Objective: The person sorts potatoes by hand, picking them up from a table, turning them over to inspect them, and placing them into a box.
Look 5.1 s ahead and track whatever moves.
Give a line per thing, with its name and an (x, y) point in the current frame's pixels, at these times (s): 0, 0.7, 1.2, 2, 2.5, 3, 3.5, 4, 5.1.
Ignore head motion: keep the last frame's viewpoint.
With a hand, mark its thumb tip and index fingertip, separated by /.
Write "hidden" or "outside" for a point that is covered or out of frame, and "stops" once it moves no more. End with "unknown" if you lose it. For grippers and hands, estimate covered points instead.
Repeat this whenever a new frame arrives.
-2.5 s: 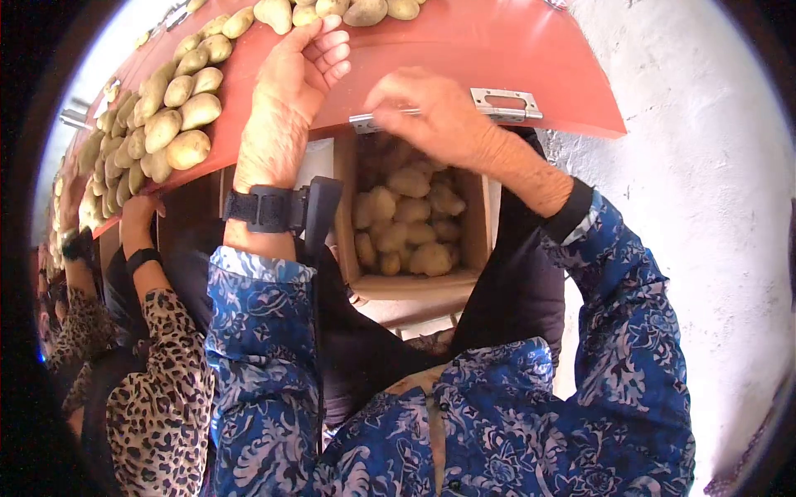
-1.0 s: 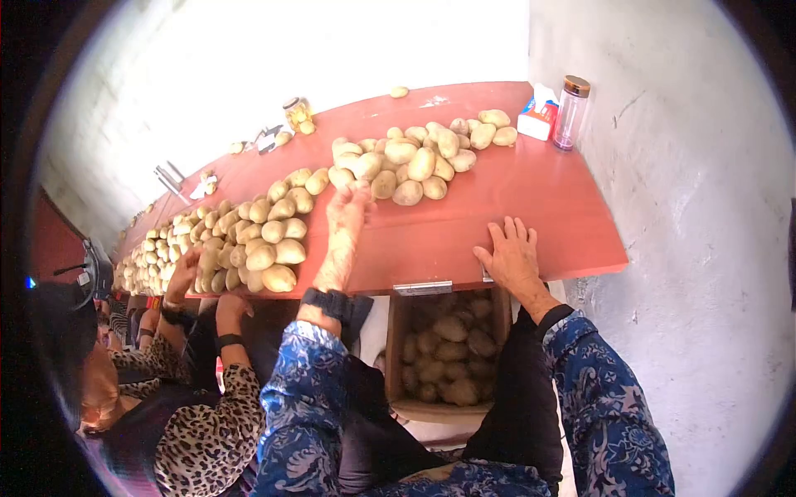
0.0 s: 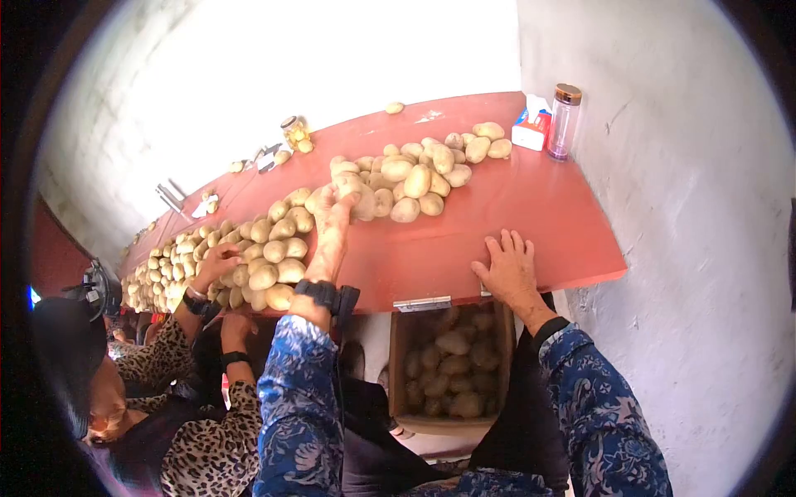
pale oval potato: (350, 188) (423, 365) hidden hidden hidden hidden hidden hidden hidden
tan potato: (382, 203) (382, 203) (382, 203) (382, 203) (386, 202) (386, 255) (437, 379) hidden hidden
pale round potato: (405, 210) (405, 210) (405, 210) (405, 210) (405, 210) (405, 210) (405, 210) (405, 210) (415, 227)
left hand: (357, 194)/(348, 183) (431, 351)/(428, 344) (416, 318)/(417, 317) (408, 251)/(408, 246) (402, 215)/(399, 188) (389, 259)/(389, 245) (434, 393)/(441, 371) (470, 380)/(475, 359) (415, 242)/(416, 209)

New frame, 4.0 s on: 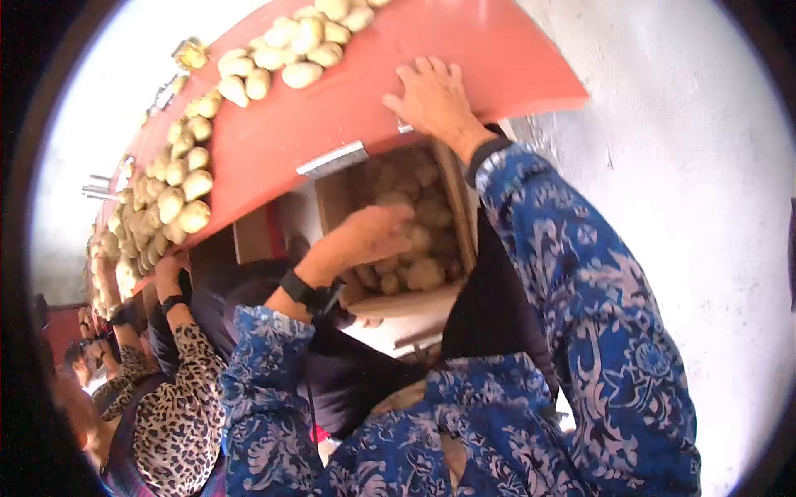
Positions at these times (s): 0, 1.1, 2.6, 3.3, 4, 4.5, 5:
large yellow potato: (307, 35) (307, 35) (307, 35) (307, 35) (312, 31) (307, 44) (312, 112)
left hand: (407, 245)/(410, 217) (305, 96)/(299, 60) (423, 222)/(427, 208) (374, 140)/(384, 142) (310, 39)/(299, 3) (307, 55)/(306, 24) (307, 119)/(306, 97)

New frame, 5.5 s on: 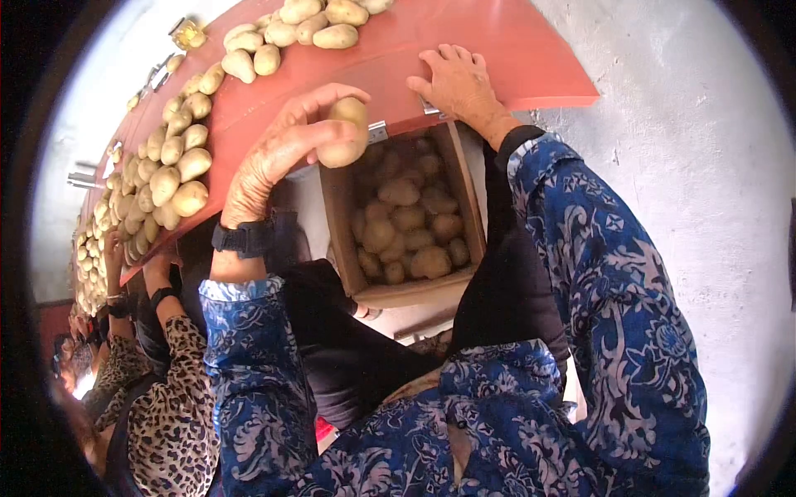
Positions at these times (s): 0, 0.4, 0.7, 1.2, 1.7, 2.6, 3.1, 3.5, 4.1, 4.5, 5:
large yellow potato: (343, 133) (376, 201) hidden hidden hidden hidden hidden hidden hidden hidden hidden
oblong yellow potato: (335, 36) (335, 36) (335, 36) (335, 36) (335, 36) (335, 36) (335, 36) (340, 38) (347, 57) (399, 181) (387, 195)
left hand: (350, 131)/(363, 110) (402, 194)/(408, 174) (397, 195)/(400, 184) (356, 91)/(364, 88) (323, 88)/(331, 86) (317, 75)/(321, 72) (324, 63)/(320, 53) (340, 45)/(331, 14) (352, 73)/(340, 59) (393, 196)/(393, 169) (385, 192)/(389, 174)

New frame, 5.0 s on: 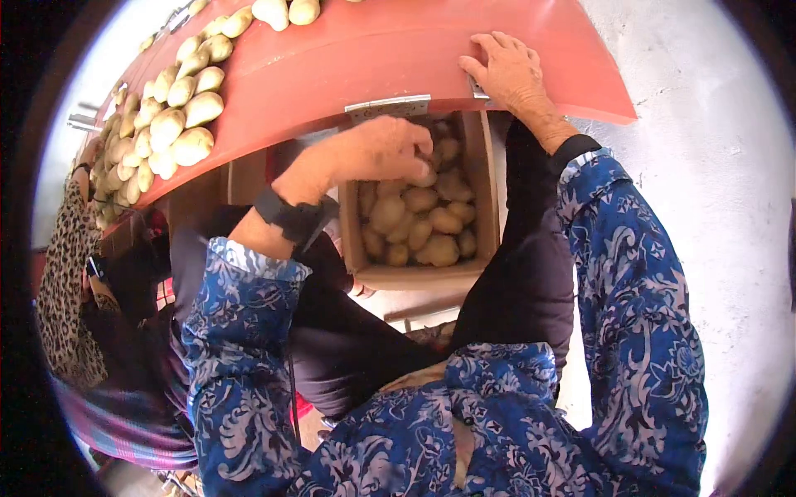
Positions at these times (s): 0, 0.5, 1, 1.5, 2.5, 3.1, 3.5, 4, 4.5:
oval yellow potato: (303, 10) (303, 10) (303, 10) (303, 10) (303, 10) (300, 11) (334, 33) (344, 37) (350, 178)
left hand: (424, 170)/(429, 151) (384, 72)/(391, 73) (283, 25)/(296, 16) (181, 60)/(188, 49) (194, 67)/(201, 56) (196, 60)/(202, 50) (202, 49)/(209, 40) (204, 46)/(209, 43) (197, 40)/(206, 30)
right hand: (466, 60)/(480, 36) (469, 59)/(481, 36) (469, 61)/(482, 35) (467, 58)/(481, 31) outside (300, 12)/(299, 2) (323, 38)/(316, 23) (337, 48)/(334, 29) (344, 193)/(329, 175)

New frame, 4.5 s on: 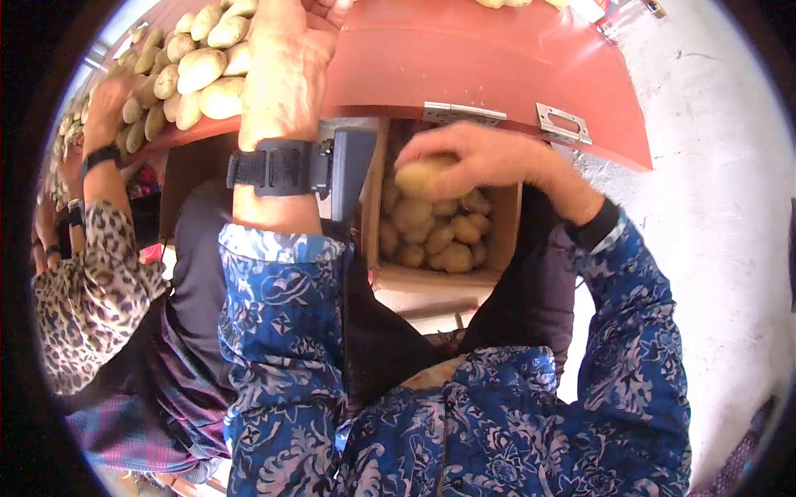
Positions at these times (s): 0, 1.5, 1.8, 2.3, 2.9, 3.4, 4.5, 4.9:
tapered pale potato: hidden outside outside outside (348, 2) stops
pale potato: hidden hidden hidden (388, 2) (440, 193) hidden hidden hidden
left hand: outside outside (273, 2)/outside outside outside outside outside outside
right hand: (431, 193)/(406, 170) (338, 3)/outside (336, 3)/outside (382, 14)/(378, 5) (466, 214)/(452, 199) (488, 259)/(475, 232) outside outside

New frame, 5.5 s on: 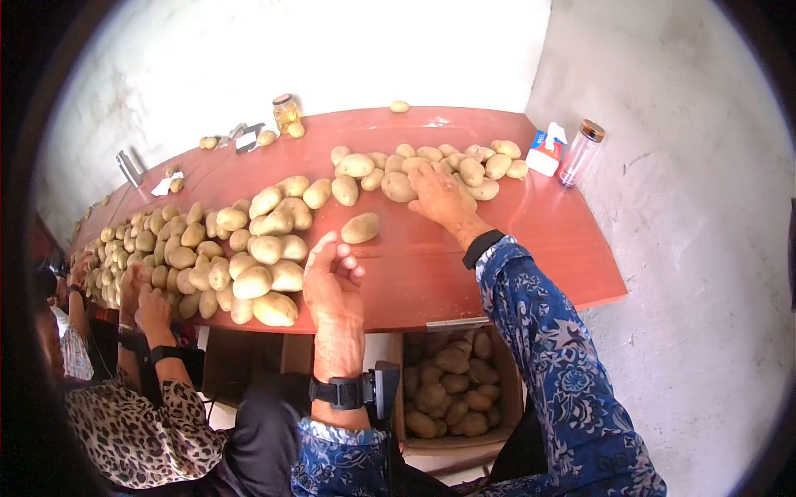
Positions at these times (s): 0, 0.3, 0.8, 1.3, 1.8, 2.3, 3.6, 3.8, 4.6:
long yellow-brown potato: hidden hidden hidden (493, 288) (503, 315) (499, 330) (459, 194) stops
small yellow-brown potato: hidden hidden (461, 201) (461, 201) (461, 201) (461, 201) (467, 214) (482, 241) (491, 246)
left hand: (330, 243)/(331, 234) (330, 244)/(330, 235) (332, 242)/(333, 232) (337, 232)/(341, 223) (339, 229)/(343, 224) (342, 232)/(346, 224) (332, 233)/(335, 224) (339, 233)/(340, 224) (339, 229)/(342, 220)
right hand: (420, 200)/(416, 179) (432, 198)/(427, 188) (458, 245)/(452, 233) (487, 275)/(486, 282) (490, 296)/(493, 306) (489, 317)/(491, 316) (472, 242)/(466, 225) (487, 261)/(487, 245) (489, 259)/(495, 229)

